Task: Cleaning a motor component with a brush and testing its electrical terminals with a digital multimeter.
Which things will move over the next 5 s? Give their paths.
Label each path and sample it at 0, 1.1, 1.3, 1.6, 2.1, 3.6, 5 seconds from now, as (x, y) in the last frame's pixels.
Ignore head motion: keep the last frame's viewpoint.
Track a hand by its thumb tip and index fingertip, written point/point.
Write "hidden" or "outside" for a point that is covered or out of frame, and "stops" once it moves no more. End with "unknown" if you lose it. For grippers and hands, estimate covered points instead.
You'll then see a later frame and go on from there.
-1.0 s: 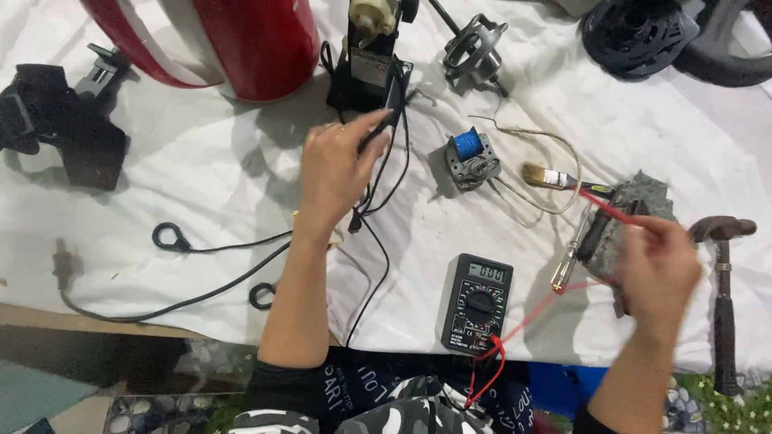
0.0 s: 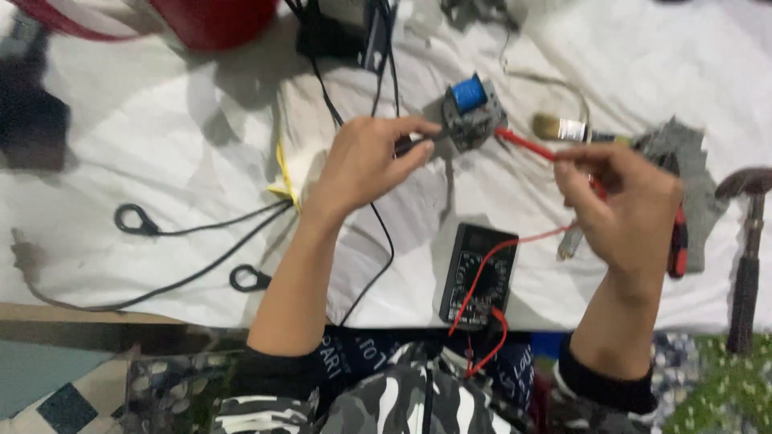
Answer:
black multimeter probe: (413, 141) (427, 136) (425, 134) (427, 132) (435, 129) (426, 148) (399, 107)
red multimeter probe: (537, 148) (556, 121) (552, 120) (546, 116) (541, 108) (528, 140) (614, 105)
left hand: (429, 144)/(438, 134) (425, 142)/(434, 132) (424, 141)/(432, 130) (426, 138)/(433, 127) (433, 137)/(440, 124) (423, 153)/(423, 150) (393, 117)/(389, 106)
right hand: (565, 162)/(560, 153) (604, 110)/(590, 114) (594, 108)/(583, 113) (583, 106)/(570, 107) (589, 95)/(577, 102) (584, 123)/(564, 130) (643, 120)/(639, 124)

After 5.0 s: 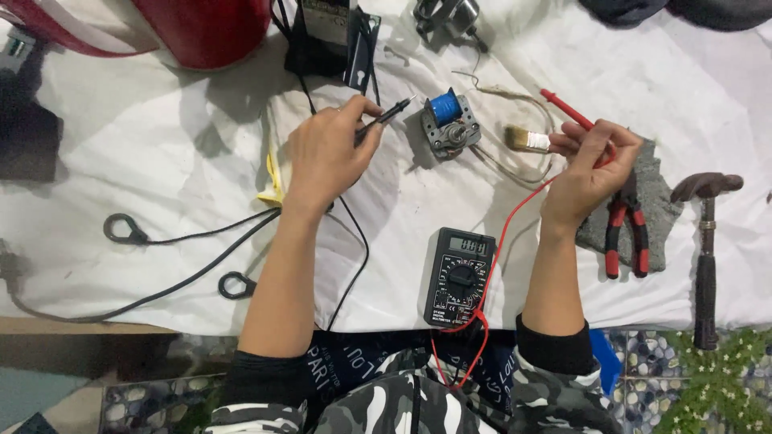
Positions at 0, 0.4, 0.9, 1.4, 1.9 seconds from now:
red multimeter probe: (571, 112) (493, 170) (483, 181) stops
small motor with blue coil: (450, 124) (450, 124) (450, 125) (446, 136) (431, 140)
left hand: (376, 127)/(372, 117) (415, 148)/(404, 110) (452, 162)/(440, 100) (446, 171)/(435, 107) (440, 181)/(426, 111)
right hand: (598, 126)/(595, 131) (495, 184)/(505, 179) (541, 187)/(547, 179) (578, 202)/(594, 192) (567, 210)/(582, 197)

